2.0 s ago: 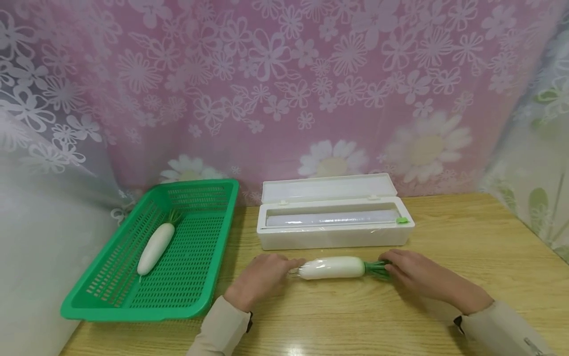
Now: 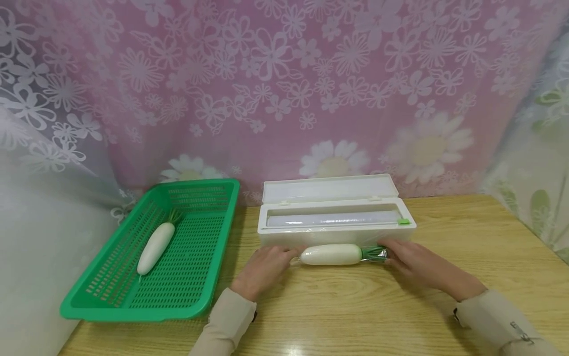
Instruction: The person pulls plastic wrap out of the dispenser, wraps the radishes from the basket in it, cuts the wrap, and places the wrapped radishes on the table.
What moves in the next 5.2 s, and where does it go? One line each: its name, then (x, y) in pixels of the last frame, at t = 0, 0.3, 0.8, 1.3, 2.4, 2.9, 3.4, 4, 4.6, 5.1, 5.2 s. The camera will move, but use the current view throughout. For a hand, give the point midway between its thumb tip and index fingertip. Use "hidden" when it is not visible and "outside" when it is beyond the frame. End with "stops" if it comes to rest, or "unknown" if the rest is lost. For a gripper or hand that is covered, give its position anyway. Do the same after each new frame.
white radish with green stalks: (336, 254) (336, 254) (320, 255) stops
clear plastic wrap sheet: (338, 251) (337, 251) (321, 251) stops
left hand: (302, 252) (306, 254) (306, 251) (319, 245) (366, 223) (409, 225) (412, 225) (400, 227) stops
right hand: (386, 255) (386, 253) (398, 243) (414, 225) (405, 216) stops

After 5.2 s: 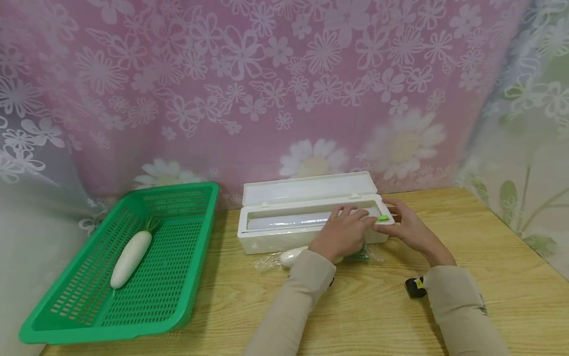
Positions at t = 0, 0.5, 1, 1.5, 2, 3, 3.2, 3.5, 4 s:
green slide cutter: (382, 218) (382, 218) (382, 218) (384, 217) (385, 216) (381, 218) (377, 219) (356, 222) (330, 224)
left hand: (377, 226) (377, 223) (384, 217) (392, 215) (392, 216) (387, 219) (382, 220) (363, 223) (337, 225)

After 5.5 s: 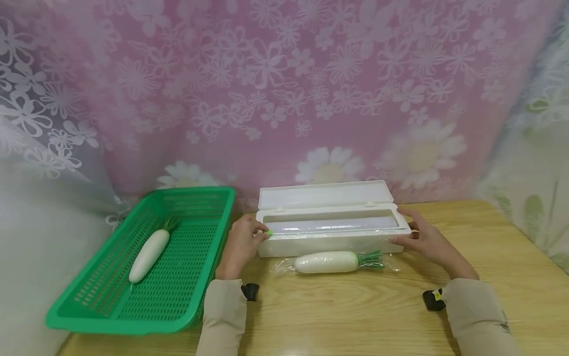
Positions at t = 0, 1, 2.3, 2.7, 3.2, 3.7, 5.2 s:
clear plastic wrap sheet: (334, 256) (334, 256) (333, 249) (333, 249) (333, 254) (333, 254) (337, 269)
left hand: (274, 234) (269, 228) (286, 234) (285, 234) (283, 234) (282, 235) (283, 275)
right hand: (399, 223) (402, 222) (392, 235) (394, 235) (394, 233) (395, 232) (413, 265)

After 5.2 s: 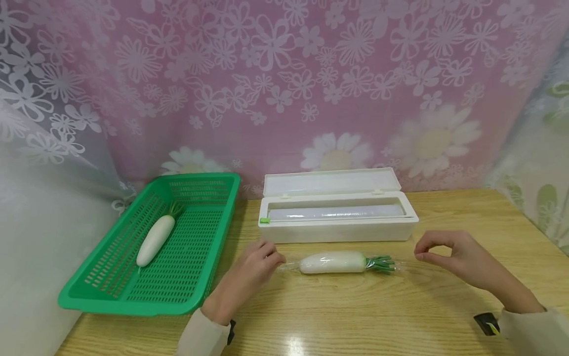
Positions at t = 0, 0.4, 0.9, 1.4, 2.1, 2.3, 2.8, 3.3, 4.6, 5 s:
left hand: (288, 263) (290, 277) (292, 285) (291, 282) (303, 268) (303, 263) (302, 262) (302, 262) (301, 260) (302, 257)
right hand: (420, 256) (422, 270) (419, 282) (415, 279) (390, 267) (389, 265) (391, 263) (398, 254) stops

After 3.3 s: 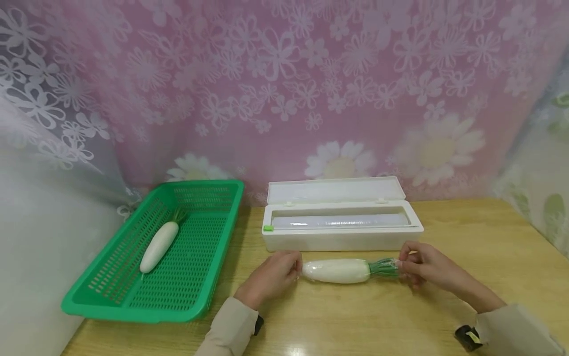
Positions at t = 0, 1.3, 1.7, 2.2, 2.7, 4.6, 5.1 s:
white radish with green stalks: (341, 271) (341, 273) (340, 271) (340, 270) (341, 272) (438, 270) (448, 262)
clear plastic wrap sheet: (345, 271) (344, 273) (343, 271) (342, 269) (343, 272) (437, 273) (448, 265)
left hand: (305, 271) (304, 269) (306, 265) (318, 269) (323, 274) (331, 270) (327, 277)
right hand: (403, 264) (398, 263) (398, 264) (397, 264) (394, 266) (460, 250) unknown

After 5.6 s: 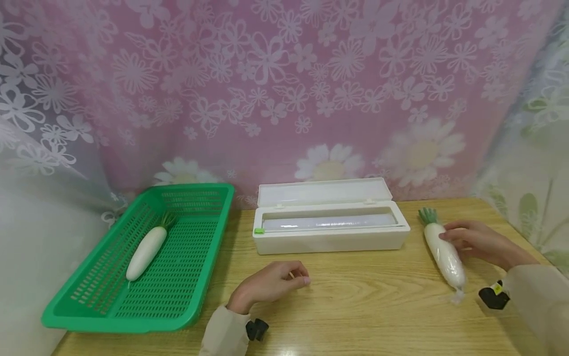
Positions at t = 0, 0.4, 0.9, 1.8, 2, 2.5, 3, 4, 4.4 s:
left hand: (316, 279) (313, 276) (303, 252) (287, 230) (285, 230) (284, 229) (280, 223) (280, 213) (280, 212)
right hand: (447, 230) (445, 228) (448, 211) (405, 220) (396, 225) (393, 222) (393, 212) (388, 206) (390, 206)

